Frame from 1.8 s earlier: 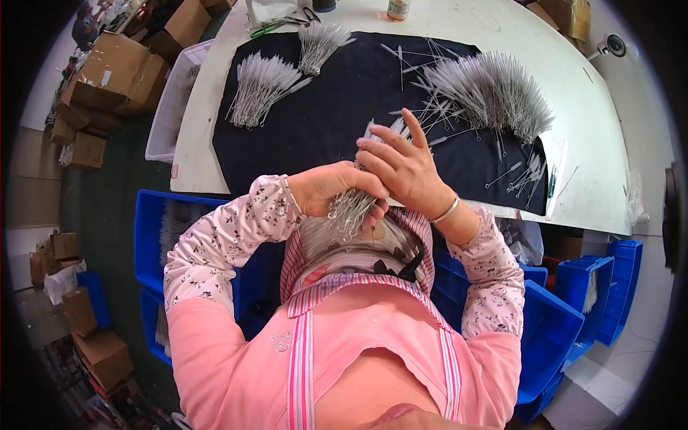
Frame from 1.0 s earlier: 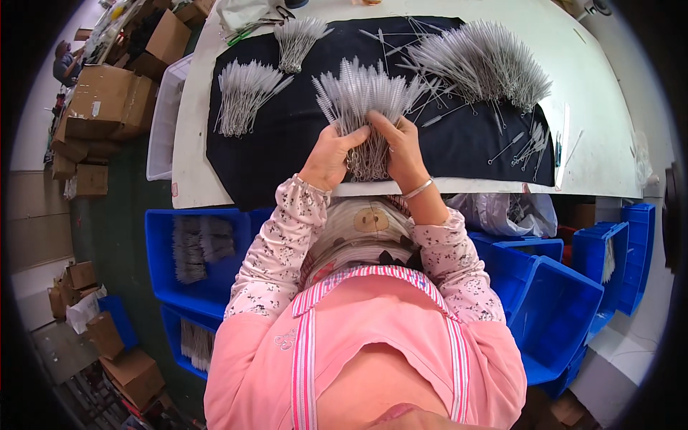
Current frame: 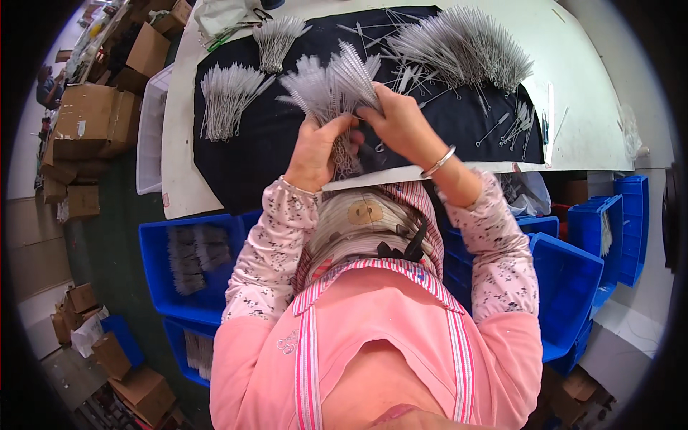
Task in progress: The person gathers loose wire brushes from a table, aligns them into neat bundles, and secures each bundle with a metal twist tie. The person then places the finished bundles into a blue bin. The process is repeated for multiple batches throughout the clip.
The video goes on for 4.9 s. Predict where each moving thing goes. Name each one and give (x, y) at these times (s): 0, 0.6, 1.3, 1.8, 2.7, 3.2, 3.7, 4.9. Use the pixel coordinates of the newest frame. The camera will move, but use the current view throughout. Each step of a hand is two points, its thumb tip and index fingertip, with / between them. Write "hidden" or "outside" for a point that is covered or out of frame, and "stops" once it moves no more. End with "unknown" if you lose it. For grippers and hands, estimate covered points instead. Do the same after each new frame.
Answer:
bundle of white wire brushes: (325, 113) (285, 106) (296, 122) (348, 127) (298, 132) (297, 106) (310, 120) (321, 132)
small bunch of white wire brushes: (359, 84) (389, 75) (397, 74) stops
left hand: (349, 115)/(350, 111) (301, 118)/(295, 111) (320, 128)/(321, 134) (336, 134)/(327, 123) (314, 134)/(309, 111) (287, 124)/(330, 130) (337, 151)/(336, 146) (340, 155)/(341, 147)
right hand: (361, 108)/(365, 92) (395, 86)/(397, 64) (343, 129)/(318, 96) (335, 146)/(331, 131) (284, 147)/(284, 126) (287, 122)/(310, 114) (330, 126)/(338, 123) (345, 84)/(339, 64)

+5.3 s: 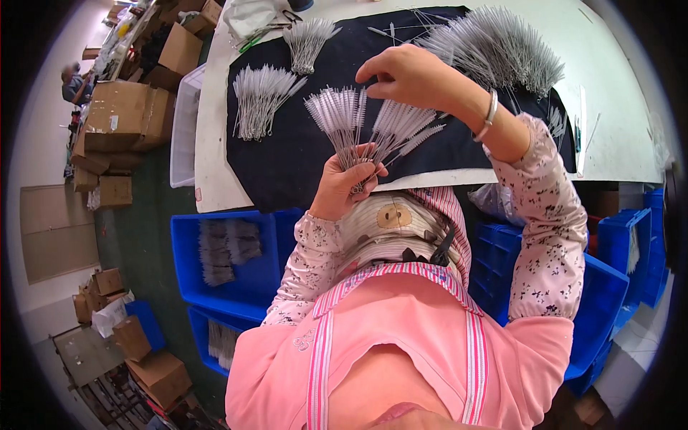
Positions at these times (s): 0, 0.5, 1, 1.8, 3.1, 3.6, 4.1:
bundle of white wire brushes: (357, 133) (393, 115) (370, 100) (360, 89) (328, 115) (324, 120) (326, 123)
single wire brush: (360, 113) (433, 76) (602, 180) hidden hidden hidden hidden
left hand: (368, 163)/(372, 146) (396, 156)/(402, 135) (373, 127)/(378, 121) (375, 125)/(381, 114) (361, 142)/(349, 128) (349, 143)/(339, 133) (354, 142)/(341, 136)
right hand: (373, 90)/(368, 79) (459, 48)/(457, 47) (621, 165)/(623, 165) (404, 153)/(401, 116) (346, 103)/(361, 83) (350, 92)/(354, 78) (349, 82)/(341, 71)

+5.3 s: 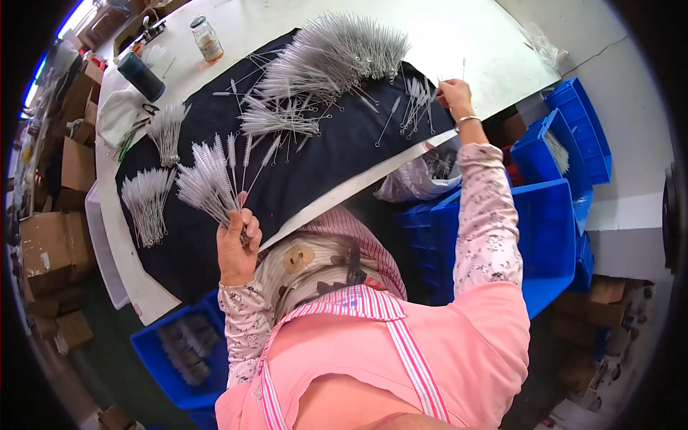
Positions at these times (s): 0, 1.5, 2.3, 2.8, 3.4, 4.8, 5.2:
bundle of white wire brushes: (220, 191) (196, 219) (212, 207) (220, 200) (222, 200) (251, 186) (229, 193)
single wire brush: hidden hidden hidden hidden (234, 185) (415, 101) hidden
single wire brush: hidden hidden hidden hidden hidden (288, 173) (273, 176)
left hand: (230, 209)/(244, 194) (220, 220)/(221, 210) (235, 212)/(236, 205) (246, 210)/(246, 202) (254, 217)/(250, 208) (276, 205)/(274, 197) (257, 206)/(254, 198)
right hand: (442, 84)/(438, 87) (208, 182)/(211, 184) (250, 146)/(239, 155) (241, 168)/(242, 167) (229, 160)/(232, 151) (426, 75)/(426, 83) (290, 155)/(289, 181)

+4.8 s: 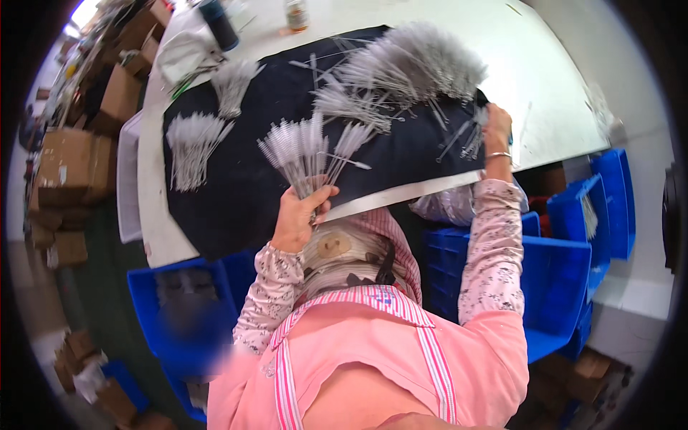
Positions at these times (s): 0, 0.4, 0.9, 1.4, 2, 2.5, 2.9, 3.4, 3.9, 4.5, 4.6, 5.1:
bundle of white wire brushes: (306, 163) (282, 164) (251, 175) (264, 170) (271, 169) (268, 165) (274, 163) (285, 159) (287, 150) (277, 152) (262, 161) (318, 249)
single wire brush: (346, 160) (328, 159) (328, 175) hidden hidden hidden hidden hidden hidden hidden hidden hidden
left hand: (328, 188)/(326, 180) (308, 184)/(306, 176) (279, 188)/(275, 181) (295, 194)/(289, 178) (299, 196)/(295, 183) (285, 184)/(271, 187) (292, 185)/(273, 186) (296, 185)/(278, 189) (263, 188)/(275, 189) (286, 181)/(259, 165) (291, 172)/(277, 160) (350, 297)/(360, 268)
right hand: (489, 102)/(486, 109) (351, 144)/(343, 168) (326, 149)/(326, 174) (277, 167)/(284, 168) (280, 172)/(280, 165) (284, 157)/(279, 155) (283, 164)/(278, 160) (286, 169)/(278, 167) (274, 148)/(269, 141) (252, 167)/(265, 147) (242, 182)/(256, 144) (271, 197)/(248, 221)

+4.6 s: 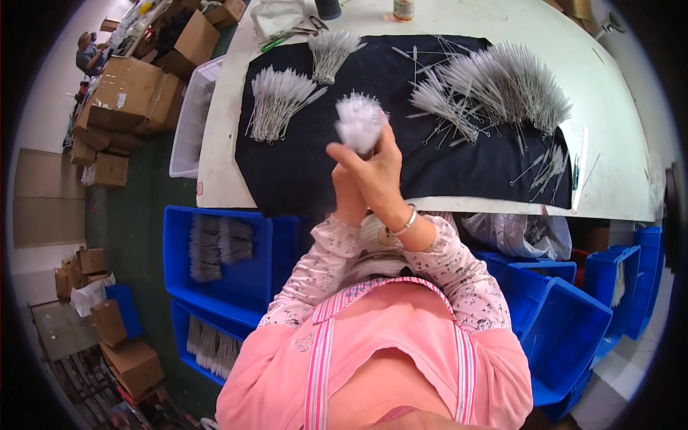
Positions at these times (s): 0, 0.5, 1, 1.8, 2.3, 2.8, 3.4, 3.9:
bundle of white wire brushes: (359, 131) (390, 233) (367, 184) (363, 125) (365, 125) (368, 125) (406, 137) (423, 141)
single wire brush: hidden hidden hidden hidden hidden hidden (488, 125) (545, 238)
left hand: (381, 151)/(370, 135) (406, 289)/(422, 264) (385, 219)/(394, 209) (377, 154)/(379, 144) (376, 154)/(381, 144) (384, 153)/(383, 142) (407, 173)/(406, 163) (422, 173)/(422, 164)
right hand: (337, 144)/(362, 112) (382, 166)/(339, 183) (470, 127)/(418, 104) (377, 128)/(376, 129) (382, 126)/(379, 127) (421, 102)/(434, 90) (519, 113)/(512, 114) (561, 240)/(560, 239)

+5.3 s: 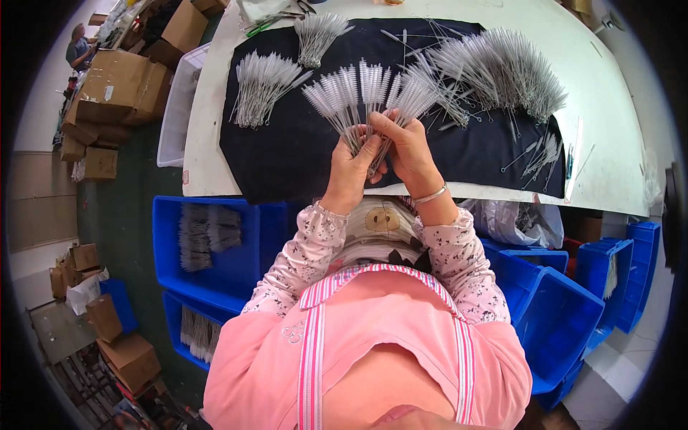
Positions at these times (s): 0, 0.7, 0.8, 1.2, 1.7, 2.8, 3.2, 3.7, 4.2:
bundle of white wire brushes: (368, 113) (363, 114) (363, 115) (362, 116) (362, 115) (379, 135) (314, 17) (319, 34) (318, 30)
small bunch of white wire brushes: (443, 95) (443, 95) (443, 95) (443, 95) (443, 95) (443, 95) (443, 95) (427, 93) (444, 72)
left hand: (375, 134)/(373, 134) (367, 132)/(368, 136) (366, 133)/(368, 136) (359, 131)/(364, 136) (361, 134)/(365, 140) (386, 156)/(389, 167) (330, 33)/(295, 30) (331, 48)/(292, 41) (380, 53)/(367, 20)
right hand: (376, 116)/(374, 124) (374, 116)/(370, 117) (373, 115)/(368, 117) (373, 116)/(367, 114) (373, 116)/(365, 114) (380, 134)/(360, 145) (431, 117)/(453, 103) (443, 119)/(451, 114) (443, 100)/(447, 108)

